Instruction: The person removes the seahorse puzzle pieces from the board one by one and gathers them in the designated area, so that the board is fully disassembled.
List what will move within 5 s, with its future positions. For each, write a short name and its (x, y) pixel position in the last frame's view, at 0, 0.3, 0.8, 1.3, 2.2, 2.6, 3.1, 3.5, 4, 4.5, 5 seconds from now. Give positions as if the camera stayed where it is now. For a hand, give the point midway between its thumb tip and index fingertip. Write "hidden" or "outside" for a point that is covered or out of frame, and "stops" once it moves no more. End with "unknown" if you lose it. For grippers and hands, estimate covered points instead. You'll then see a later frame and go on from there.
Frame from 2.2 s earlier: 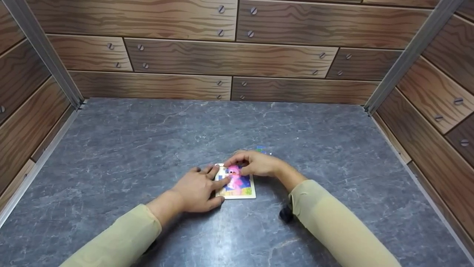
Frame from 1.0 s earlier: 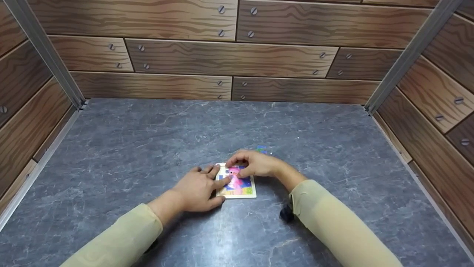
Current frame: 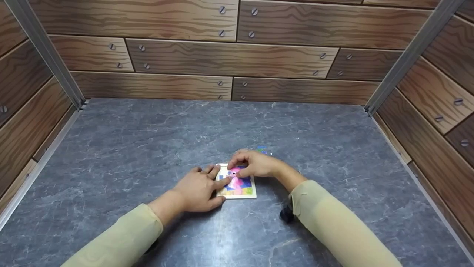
pink seahorse head puzzle piece: (236, 171) (236, 172) (236, 170) (236, 173) (238, 174) (243, 160) (261, 149) (272, 147) (276, 148) stops
right hand: (240, 175) (240, 175) (240, 174) (239, 176) (245, 177) (251, 164) (269, 152) (280, 150) (283, 151) stops

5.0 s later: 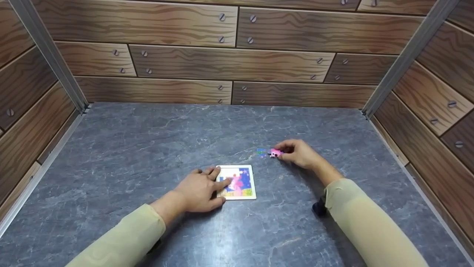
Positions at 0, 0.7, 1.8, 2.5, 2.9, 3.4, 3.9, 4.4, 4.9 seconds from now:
right hand: (283, 156) (287, 156) (287, 157) (288, 158) (286, 158) (287, 157) (286, 149) (269, 155) (254, 169)

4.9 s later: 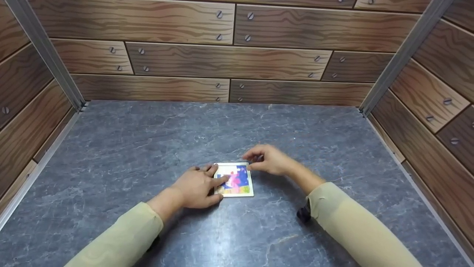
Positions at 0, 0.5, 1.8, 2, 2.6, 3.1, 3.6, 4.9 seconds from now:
right hand: (252, 166) (246, 173) stops

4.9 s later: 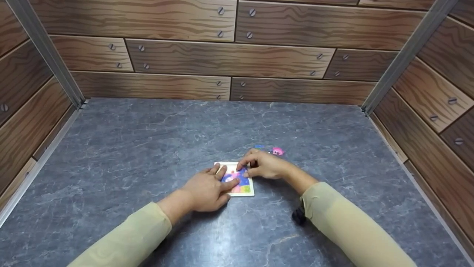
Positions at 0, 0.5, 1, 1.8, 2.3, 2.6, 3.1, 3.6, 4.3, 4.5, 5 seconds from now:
blue corner puzzle piece with bubbles: (243, 170) (243, 170) (243, 168) (243, 168) (243, 168) (243, 168) (243, 167) (244, 167) (247, 159) (253, 157) (270, 149)
right hand: (248, 175) (248, 175) (247, 172) (248, 172) (248, 172) (248, 171) (248, 171) (248, 170) (254, 163) (259, 160) (275, 152)

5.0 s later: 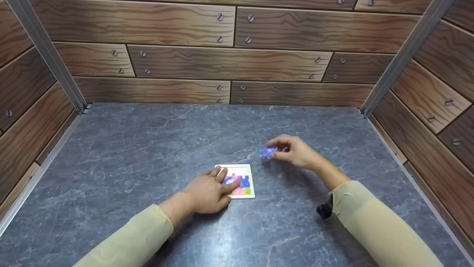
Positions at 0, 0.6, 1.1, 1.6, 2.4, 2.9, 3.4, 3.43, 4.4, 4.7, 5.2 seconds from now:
blue corner puzzle piece with bubbles: (270, 151) (288, 150) (292, 153) (294, 154) stops
left hand: (243, 191) (242, 191) (243, 191) (242, 191) (242, 190) (243, 191) (242, 190) (242, 191) (237, 189) (234, 197) (232, 201)
right hand: (275, 154) (294, 151) (298, 154) (300, 154) (301, 156) (301, 157) (302, 155) (302, 155) (290, 146) (274, 151) (246, 167)

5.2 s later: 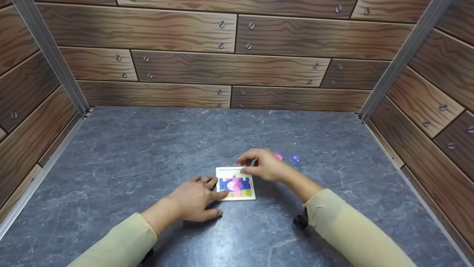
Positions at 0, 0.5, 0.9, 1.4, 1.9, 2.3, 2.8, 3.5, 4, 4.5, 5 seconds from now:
right hand: (246, 170) (233, 180) stops

